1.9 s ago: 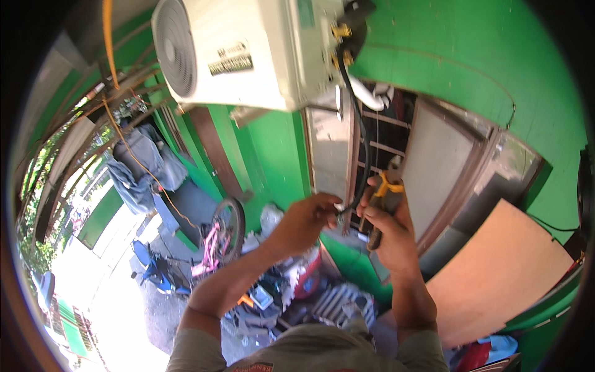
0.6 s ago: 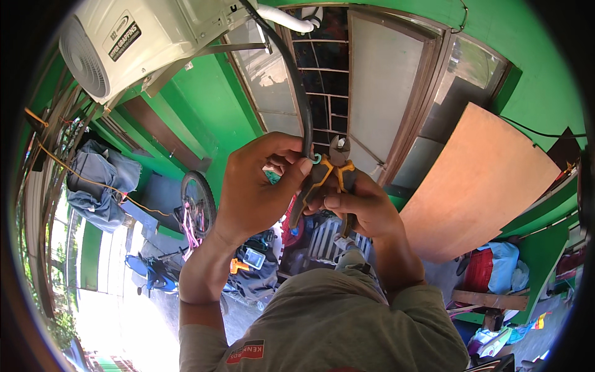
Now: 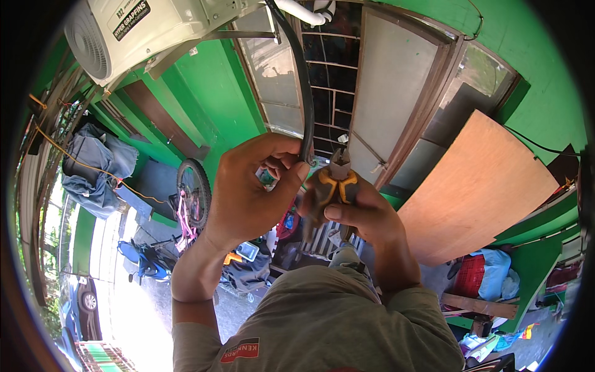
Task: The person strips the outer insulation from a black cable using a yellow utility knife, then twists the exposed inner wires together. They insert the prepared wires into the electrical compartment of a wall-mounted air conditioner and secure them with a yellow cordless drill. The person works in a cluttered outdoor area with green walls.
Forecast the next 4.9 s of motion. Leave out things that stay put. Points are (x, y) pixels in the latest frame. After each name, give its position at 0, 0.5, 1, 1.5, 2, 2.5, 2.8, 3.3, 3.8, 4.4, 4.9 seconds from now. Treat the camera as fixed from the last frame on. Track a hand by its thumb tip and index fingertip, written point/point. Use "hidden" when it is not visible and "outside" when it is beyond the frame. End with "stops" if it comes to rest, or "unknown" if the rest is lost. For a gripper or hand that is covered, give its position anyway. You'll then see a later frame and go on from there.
black electrical cable: (303, 74) (300, 80) (304, 70) (299, 76) (300, 72) (279, 62) (293, 72) (283, 77) (281, 71) (277, 66) (271, 69)
yellow-and-black cutting pliers: (336, 186) (331, 174) (322, 156) (321, 157) (339, 155) (404, 126) (348, 142) (313, 162) (306, 159) (336, 161) (350, 155)
left hand: (301, 167)/(303, 150) (298, 169)/(299, 151) (304, 162)/(298, 146) (307, 162)/(302, 152) (341, 167)/(333, 157) (315, 162)/(312, 159) (322, 160)/(317, 154) (296, 167)/(285, 160) (290, 170)/(277, 163) (302, 164)/(286, 158) (307, 160)/(303, 153)
right hand: (331, 214)/(307, 180) (323, 198)/(309, 157) (301, 173)/(306, 139) (306, 172)/(317, 145) (318, 169)/(330, 149) (389, 128)/(382, 122) (333, 159)/(324, 138) (293, 185)/(296, 155) (287, 176)/(296, 155) (313, 171)/(310, 163) (318, 159)/(316, 154)

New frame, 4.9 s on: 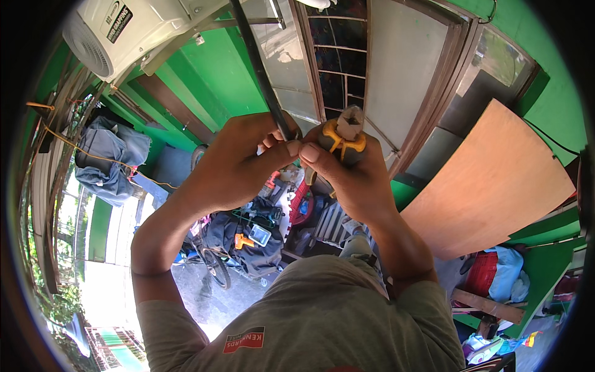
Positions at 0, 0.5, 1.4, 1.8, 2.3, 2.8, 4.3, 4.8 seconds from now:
black electrical cable: (255, 56) (250, 45) (235, 61) (237, 65) (234, 56) (260, 48) (255, 44) (252, 46)
yellow-and-black cutting pliers: (343, 143) (363, 119) (344, 169) (321, 182) (308, 167) (333, 149) (320, 133) (317, 123)
left hand: (297, 149)/(295, 141) (306, 141)/(306, 122) (291, 153)/(287, 134) (283, 153)/(284, 135) (281, 154)/(280, 136) (288, 157)/(287, 153) (265, 169)/(244, 157) (263, 168)/(241, 160)
right hand: (306, 148)/(306, 142) (335, 126)/(325, 131) (326, 176)/(312, 158) (303, 201)/(299, 175) (293, 175)/(307, 144) (323, 144)/(333, 132) (299, 139)/(307, 114) (303, 125)/(310, 102)

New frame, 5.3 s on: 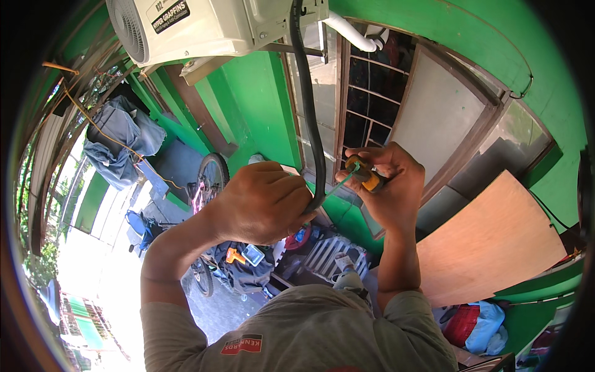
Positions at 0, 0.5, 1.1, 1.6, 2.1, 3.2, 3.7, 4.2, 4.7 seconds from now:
black electrical cable: (306, 86) (309, 90) (323, 99) (297, 118) (278, 112) (359, 102) (382, 86) (339, 59) (448, 86)
yellow-and-black cutting pliers: (365, 175) (373, 168) (412, 175) (323, 192) (303, 192) (383, 216) (390, 193) (343, 278) (365, 247)
left hand: (307, 211)/(293, 203) (319, 210)/(310, 203) (306, 212)/(294, 208) (282, 230)/(276, 219) (252, 218)/(260, 218) (306, 224)/(332, 228) (323, 198)/(329, 191) (302, 163)/(306, 160) (406, 192)/(410, 186)
right hand: (345, 178)/(363, 161) (353, 173)/(372, 160) (401, 179)/(399, 162) (284, 214)/(288, 179) (262, 214)/(263, 168) (328, 240)/(375, 118) (370, 230)/(376, 157) (337, 288)/(334, 286) (350, 260)/(348, 245)

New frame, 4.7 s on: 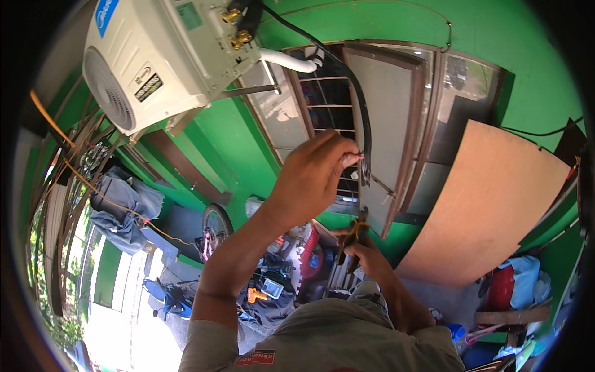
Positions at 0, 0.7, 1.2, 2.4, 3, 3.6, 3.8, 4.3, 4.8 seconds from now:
black electrical cable: (344, 68) (360, 63) (362, 68) (333, 77) (304, 92) (301, 96) (288, 96) (273, 96) (266, 99)
yellow-and-black cutting pliers: (357, 234) (387, 148) (386, 151) (370, 163) (377, 193) (367, 172) (369, 169) (351, 185) (340, 179)
left hand: (347, 159)/(350, 154) (403, 129)/(399, 126) (398, 131)/(394, 131) (360, 163)/(368, 150) (332, 185)/(327, 178) (332, 179)/(336, 174) (338, 179)/(339, 174) (335, 167)/(333, 164) (325, 172)/(322, 169)
right hand: (347, 250)/(341, 238) (353, 156)/(387, 130) (355, 154)/(384, 132) (368, 178)/(381, 150) (360, 194)/(355, 191) (342, 184)/(345, 177) (353, 183)/(352, 181) (337, 193)/(341, 176) (334, 183)/(341, 170)

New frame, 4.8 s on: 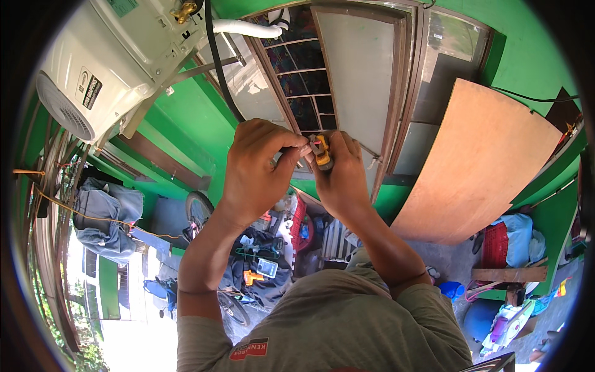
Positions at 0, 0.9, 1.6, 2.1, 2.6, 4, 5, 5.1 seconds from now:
black electrical cable: (219, 73) (240, 60) (233, 62) (225, 65) (225, 71) (209, 76) (211, 70) (211, 70)
yellow-and-black cutting pliers: (321, 153) (329, 156) (353, 143) (322, 148) (321, 147) (383, 115) (319, 144) (321, 144)
left hand: (302, 149)/(298, 146) (329, 176)/(291, 172) (313, 141)/(306, 134) (295, 136)/(294, 136) (300, 138)/(294, 138) (298, 155)/(272, 158) (306, 145)/(296, 138) (314, 154)/(300, 141)
right hand: (315, 158)/(321, 142) (314, 157)/(324, 146) (317, 144)/(322, 141) (312, 152)/(317, 136) (321, 154)/(322, 133) (360, 106)/(356, 114) (304, 150)/(315, 137) (309, 151)/(318, 138)

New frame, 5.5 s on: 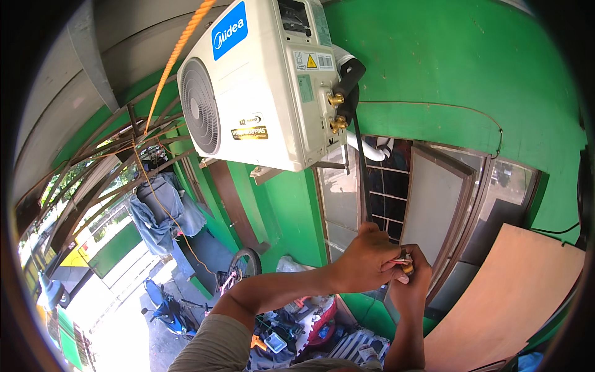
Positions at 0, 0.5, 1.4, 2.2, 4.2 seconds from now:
black electrical cable: (363, 186) (329, 171) (322, 175) (317, 181) (322, 201)
yellow-and-black cutting pliers: (406, 264) (419, 160) hidden hidden hidden
left hand: (403, 279)/(390, 266) (334, 261)/(314, 255) (270, 215)/(278, 219) (305, 255)/(304, 249) (329, 267)/(328, 261)
right hand: (393, 261)/(396, 259) (400, 160)/(410, 139) unknown

